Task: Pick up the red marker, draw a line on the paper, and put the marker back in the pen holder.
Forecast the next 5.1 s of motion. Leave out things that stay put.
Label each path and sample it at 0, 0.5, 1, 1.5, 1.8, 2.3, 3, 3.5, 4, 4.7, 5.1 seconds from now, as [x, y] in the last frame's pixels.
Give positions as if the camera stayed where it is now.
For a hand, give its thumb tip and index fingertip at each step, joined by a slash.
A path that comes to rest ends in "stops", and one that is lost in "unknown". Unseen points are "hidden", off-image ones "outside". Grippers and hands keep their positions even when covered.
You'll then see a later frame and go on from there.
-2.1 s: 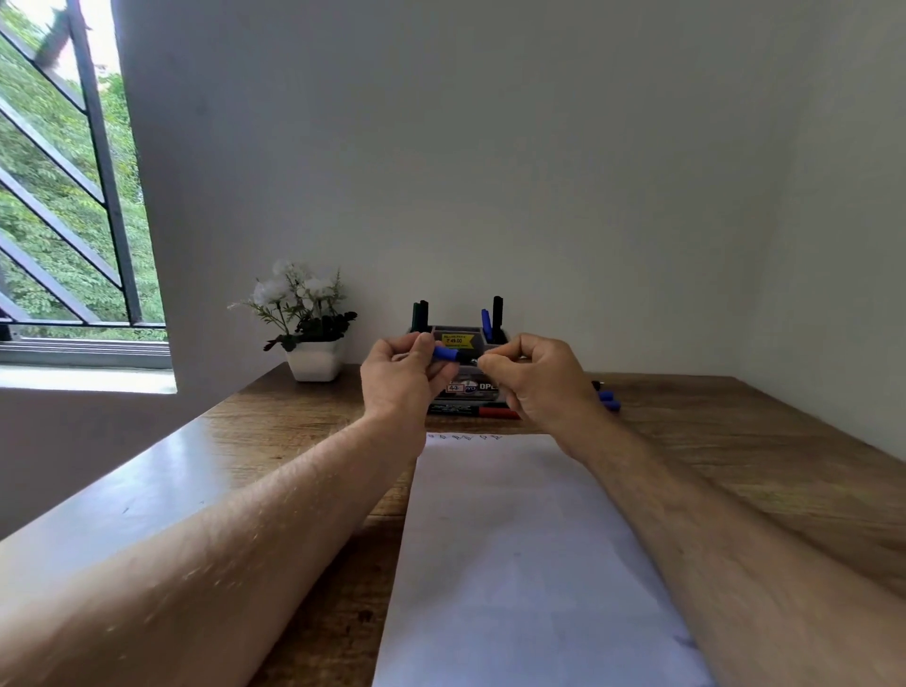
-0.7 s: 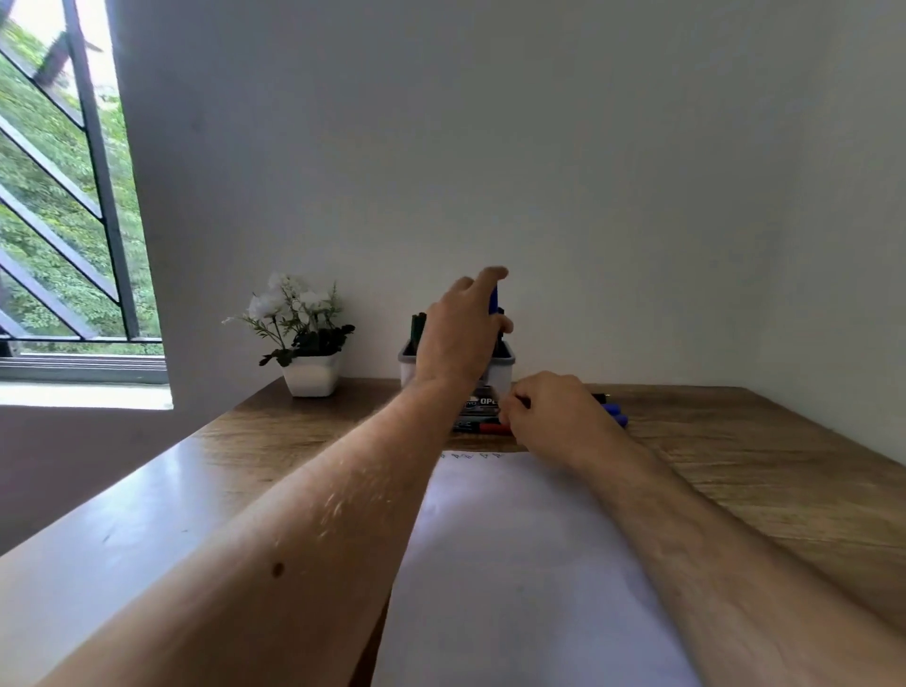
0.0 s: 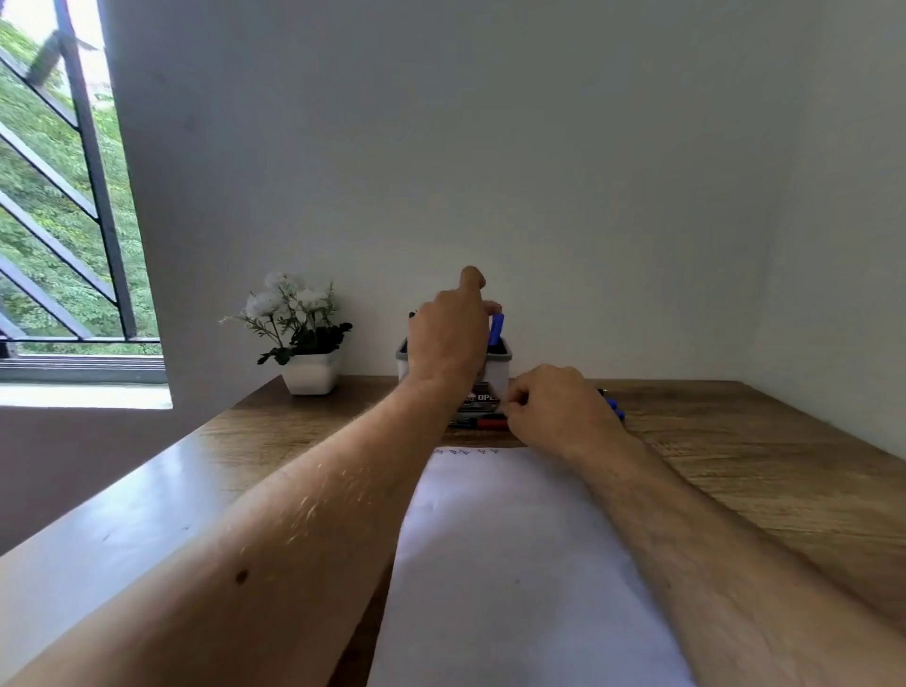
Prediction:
red-capped marker: [494, 424] [510, 434] [513, 385] [500, 363] [507, 351] [509, 354] [540, 363] [549, 383] [549, 400] stops
left hand: [481, 298]/[477, 276] [466, 376]/[465, 386] [467, 396]/[472, 380] [510, 364]/[479, 310] [449, 307]/[464, 314] [460, 315]/[474, 324] [450, 370]/[470, 385] [455, 387]/[473, 405] stops
right hand: [511, 406]/[505, 411] [518, 432]/[513, 429] [510, 368]/[512, 392] [497, 319]/[477, 337] [490, 337]/[480, 329] [481, 341]/[503, 373] [533, 385]/[521, 369] [521, 381]/[513, 413] [513, 411]/[523, 428] [518, 409]/[528, 430] [518, 405]/[528, 423]

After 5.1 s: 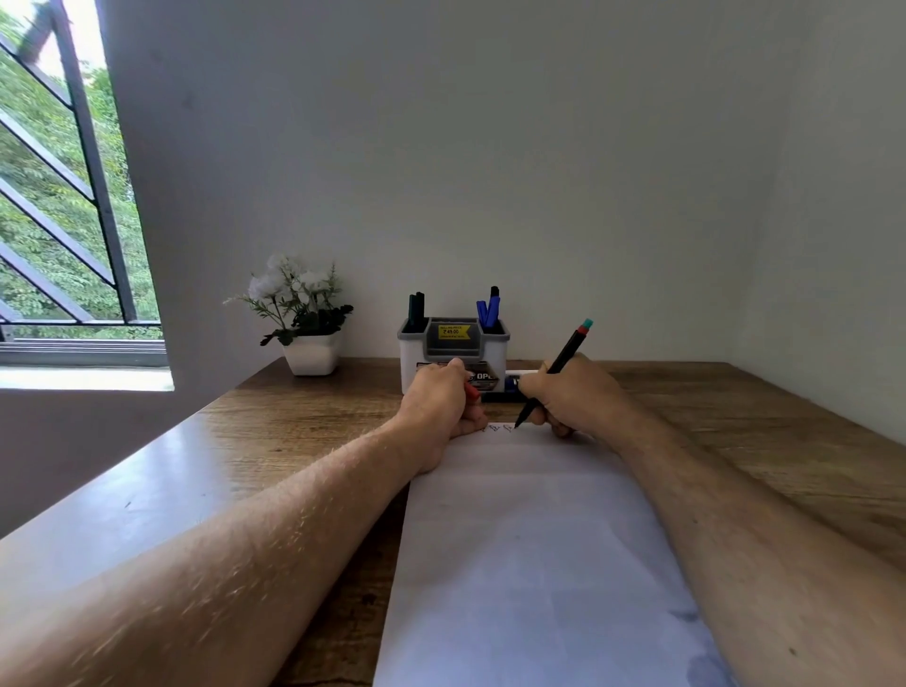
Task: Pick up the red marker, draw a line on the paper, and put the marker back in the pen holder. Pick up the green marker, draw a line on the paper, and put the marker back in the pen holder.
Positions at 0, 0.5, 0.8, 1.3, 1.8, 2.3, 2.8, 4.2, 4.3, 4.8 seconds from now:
red-capped marker: [552, 373] [549, 342] [540, 344] [525, 343] [509, 341] [498, 341] [484, 343] [429, 296] stops
left hand: [459, 367]/[474, 381] [430, 343]/[434, 349] [430, 343]/[443, 355] [430, 337]/[448, 347] [439, 327]/[460, 335] [437, 327]/[438, 330] [466, 340]/[423, 326] [450, 296]/[461, 276] [466, 321]/[485, 310] [472, 380]/[503, 376]
right hand: [517, 382]/[526, 399] [508, 337]/[520, 345] [519, 340]/[508, 345] [517, 336]/[504, 338] [520, 328]/[491, 331] [506, 335]/[518, 344] [491, 342]/[494, 353] [530, 377]/[516, 376] [539, 390]/[519, 378] [544, 405]/[516, 380]

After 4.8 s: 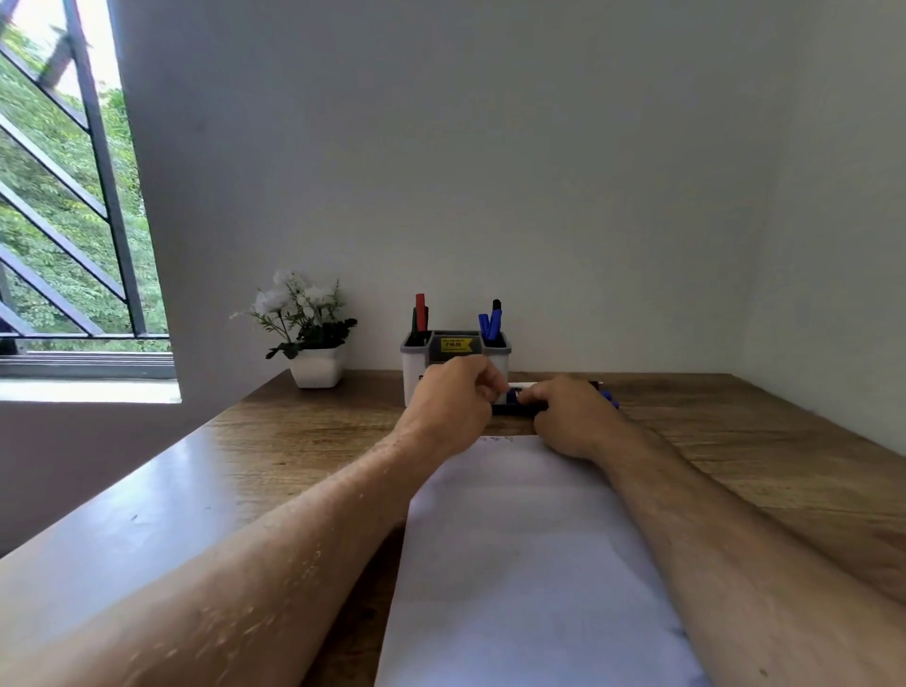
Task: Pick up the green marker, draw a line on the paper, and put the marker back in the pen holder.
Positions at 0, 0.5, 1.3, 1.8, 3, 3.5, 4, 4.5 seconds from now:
green-capped marker: [517, 409] [514, 424] [517, 341] [489, 373] [532, 355] [537, 345] [564, 391] [564, 397]
left hand: [474, 393]/[504, 389] [462, 382]/[486, 378] [464, 344]/[475, 346] [444, 330]/[456, 320] [429, 312]/[437, 302] [452, 373]/[472, 363] [470, 350]/[492, 400] [470, 354]/[494, 405]
right hand: [545, 418]/[518, 393] [522, 418]/[513, 411] [517, 334]/[537, 327] [480, 360]/[472, 386] [513, 337]/[512, 387] [543, 363]/[520, 352] [527, 406]/[526, 415] [528, 404]/[537, 418]

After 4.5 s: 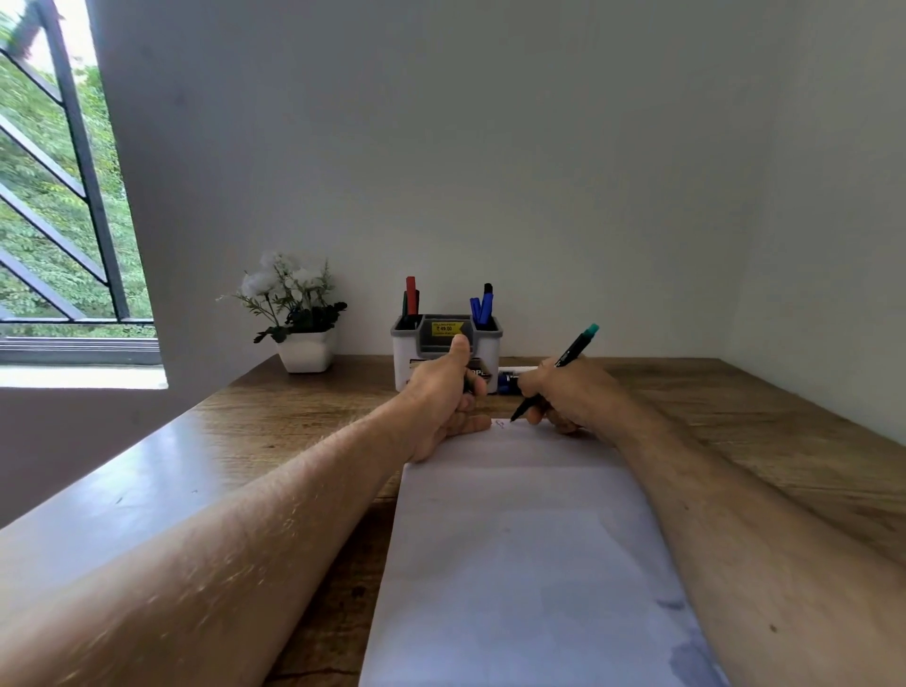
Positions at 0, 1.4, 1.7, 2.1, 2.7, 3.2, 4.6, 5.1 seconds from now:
green-capped marker: [553, 371] [544, 343] [536, 331] [532, 330] [510, 329] [489, 348] [464, 258] [481, 297]
left hand: [461, 337]/[485, 387] [443, 346]/[454, 340] [438, 338]/[456, 322] [427, 327]/[439, 316] [452, 325]/[448, 320] [432, 313]/[423, 321] [467, 266]/[447, 209] [485, 311]/[478, 263]
right hand: [519, 387]/[528, 400] [512, 359]/[525, 365] [505, 333]/[523, 335] [532, 322]/[514, 324] [515, 326]/[515, 323] [494, 364]/[500, 355] [534, 312]/[532, 356] [535, 342]/[538, 370]

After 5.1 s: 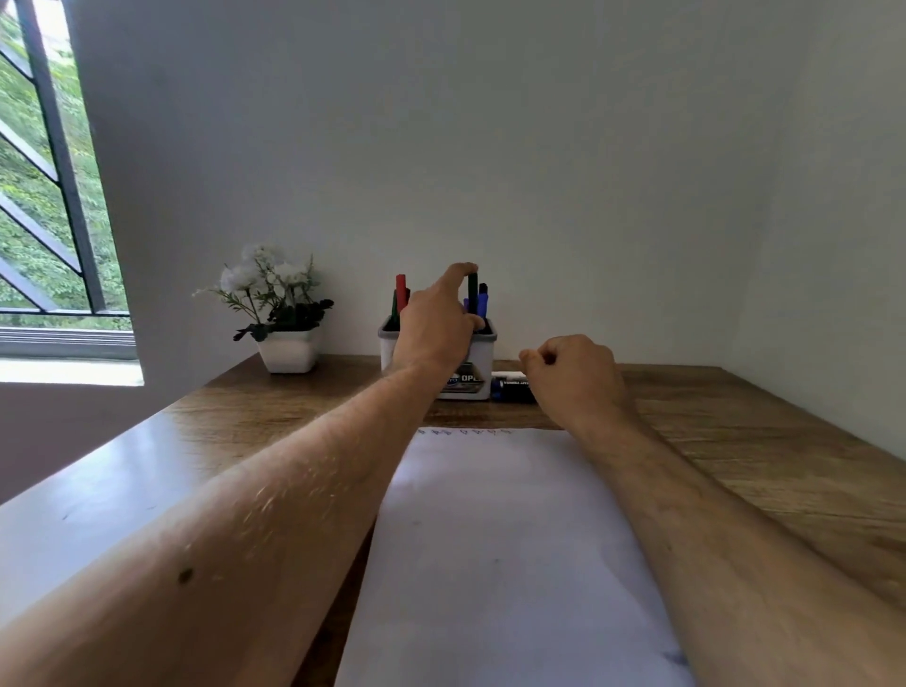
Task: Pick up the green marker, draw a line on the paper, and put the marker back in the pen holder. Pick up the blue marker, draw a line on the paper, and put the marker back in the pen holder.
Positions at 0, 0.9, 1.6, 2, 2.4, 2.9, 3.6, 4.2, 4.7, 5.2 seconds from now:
blue-capped marker: [521, 397] [521, 397] [523, 388] [517, 359] [530, 342] [474, 351] [488, 363] [507, 356] [539, 349] [563, 367]
left hand: [479, 313]/[473, 262] [469, 318]/[481, 311] [472, 313]/[488, 306] [482, 367]/[475, 342] [499, 363]/[499, 357] [428, 326]/[439, 298] [460, 326]/[466, 317] [423, 301]/[432, 284] [480, 401]/[484, 408] [528, 449]/[497, 431]
right hand: [531, 347]/[533, 378] [538, 394]/[530, 375] [535, 387]/[527, 380] [515, 334]/[512, 323] [534, 338]/[557, 297] [479, 374]/[493, 368] [473, 344]/[465, 379] [494, 327]/[493, 384] [537, 347]/[507, 334] [533, 376]/[521, 392]

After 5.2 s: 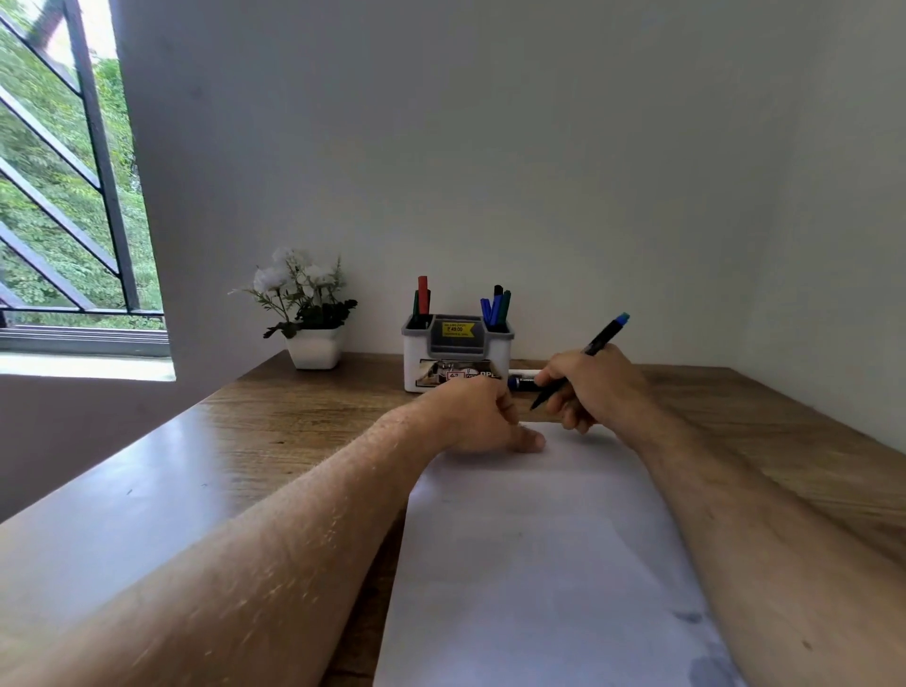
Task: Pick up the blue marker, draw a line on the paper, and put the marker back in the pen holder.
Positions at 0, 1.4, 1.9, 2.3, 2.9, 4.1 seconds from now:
blue-capped marker: [579, 361] [580, 369] [580, 354] [551, 355] [553, 347] [503, 348]
left hand: [545, 439]/[515, 423] [540, 442]/[515, 420] [502, 364]/[501, 380] unknown
right hand: [549, 371]/[538, 386] [546, 386]/[557, 402] [545, 367]/[550, 377] [529, 353]/[521, 358] [549, 343]/[524, 359] [520, 336]/[507, 356]

